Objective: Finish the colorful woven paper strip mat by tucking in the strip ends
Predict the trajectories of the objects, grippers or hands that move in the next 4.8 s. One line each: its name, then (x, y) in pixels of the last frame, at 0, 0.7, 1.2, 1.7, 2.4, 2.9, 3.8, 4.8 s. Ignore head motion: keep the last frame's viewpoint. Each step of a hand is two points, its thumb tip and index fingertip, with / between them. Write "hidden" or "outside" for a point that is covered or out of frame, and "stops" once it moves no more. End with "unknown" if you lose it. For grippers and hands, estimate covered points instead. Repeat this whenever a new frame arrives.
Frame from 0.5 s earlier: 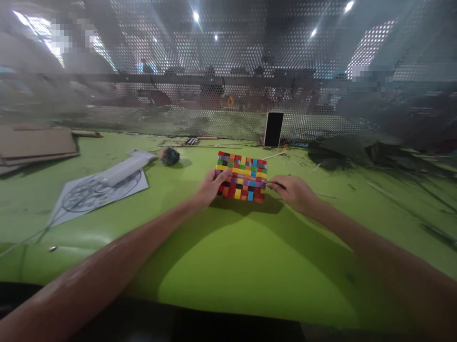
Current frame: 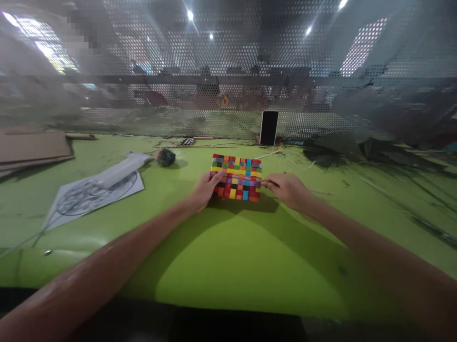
colorful woven paper mat with a stick handle: (237, 179) (235, 180) (235, 181) (235, 177) (216, 165) (215, 164) (211, 166) (201, 153)
left hand: (224, 171)/(225, 177) (225, 173)/(225, 179) (230, 176)/(227, 183) (228, 173)/(225, 178) (199, 156)/(193, 167) (198, 155)/(193, 166) unknown
right hand: (263, 183)/(265, 189) (262, 184)/(268, 193) (261, 184)/(268, 193) (262, 184)/(264, 190) (275, 173)/(276, 175) (275, 174)/(276, 176) (273, 174)/(272, 176) (269, 175)/(266, 177)

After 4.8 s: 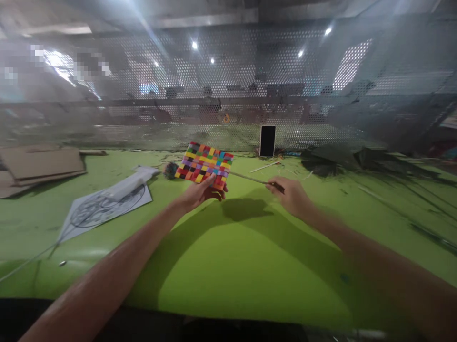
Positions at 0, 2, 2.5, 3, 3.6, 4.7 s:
colorful woven paper mat with a stick handle: (205, 165) (208, 179) (207, 176) (204, 175) (205, 173) (208, 159)
left hand: (218, 173)/(222, 184) (219, 191)/(216, 186) (213, 192)/(213, 181) unknown
right hand: (269, 184)/(267, 186) (269, 191)/(272, 200) (266, 195)/(262, 188) (266, 195)/(261, 187) (266, 193)/(258, 192) (257, 203)/(251, 201)

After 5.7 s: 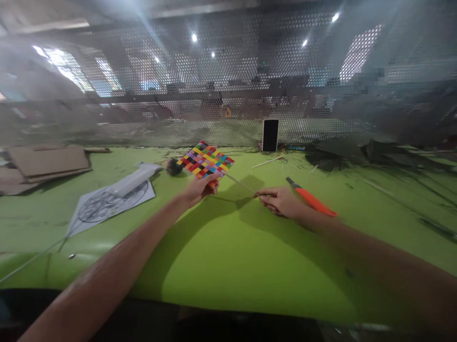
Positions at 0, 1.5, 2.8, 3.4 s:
left hand: (222, 174)/(217, 179) (219, 171)/(217, 173) (215, 166)/(215, 174) (206, 156)/(202, 172)

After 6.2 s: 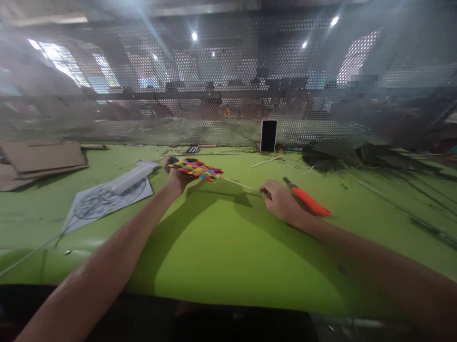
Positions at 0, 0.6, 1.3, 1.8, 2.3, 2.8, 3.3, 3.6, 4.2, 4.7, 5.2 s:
colorful woven paper mat with a stick handle: (196, 169) (210, 159) (207, 154) (206, 155) (204, 153) (204, 154) (203, 158) (200, 157) (205, 161) (205, 154) (215, 161)
left hand: (195, 158)/(199, 159) (193, 154)/(201, 159) (208, 165)/(208, 165) (209, 166)/(208, 167) (216, 169)/(213, 173) (215, 165)/(212, 174) (217, 170)/(207, 182) (214, 171)/(203, 184) (218, 172)/(214, 180) (221, 170)/(217, 180) (215, 165)/(222, 180)
right hand: (264, 193)/(259, 195) (267, 190)/(262, 189) (263, 195)/(261, 194) (262, 193)/(259, 193) (261, 195)/(258, 195) (260, 199)/(256, 197) (257, 199)/(255, 199) (256, 200)/(252, 200) (257, 201)/(255, 201) (255, 200)/(251, 197) (261, 192)/(258, 196)

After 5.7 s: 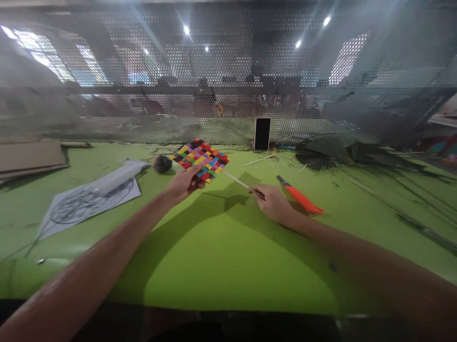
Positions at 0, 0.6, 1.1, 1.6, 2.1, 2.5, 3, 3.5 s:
colorful woven paper mat with a stick handle: (201, 161) (219, 175) (221, 172) (214, 179) (216, 186) (218, 196) (220, 200) (218, 201)
left hand: (205, 163)/(197, 174) (223, 184)/(222, 185) (228, 189)/(223, 185) (224, 187)/(222, 188) (209, 167)/(221, 175) (212, 185)/(219, 189) (213, 198)/(221, 191) (208, 170)/(210, 159)
right hand: (253, 194)/(248, 196) (251, 189)/(252, 187) (253, 190)/(251, 190) (255, 194)/(249, 192) (253, 199)/(248, 200) (257, 203)/(250, 201) (257, 203)/(251, 201) (252, 202)/(244, 189)

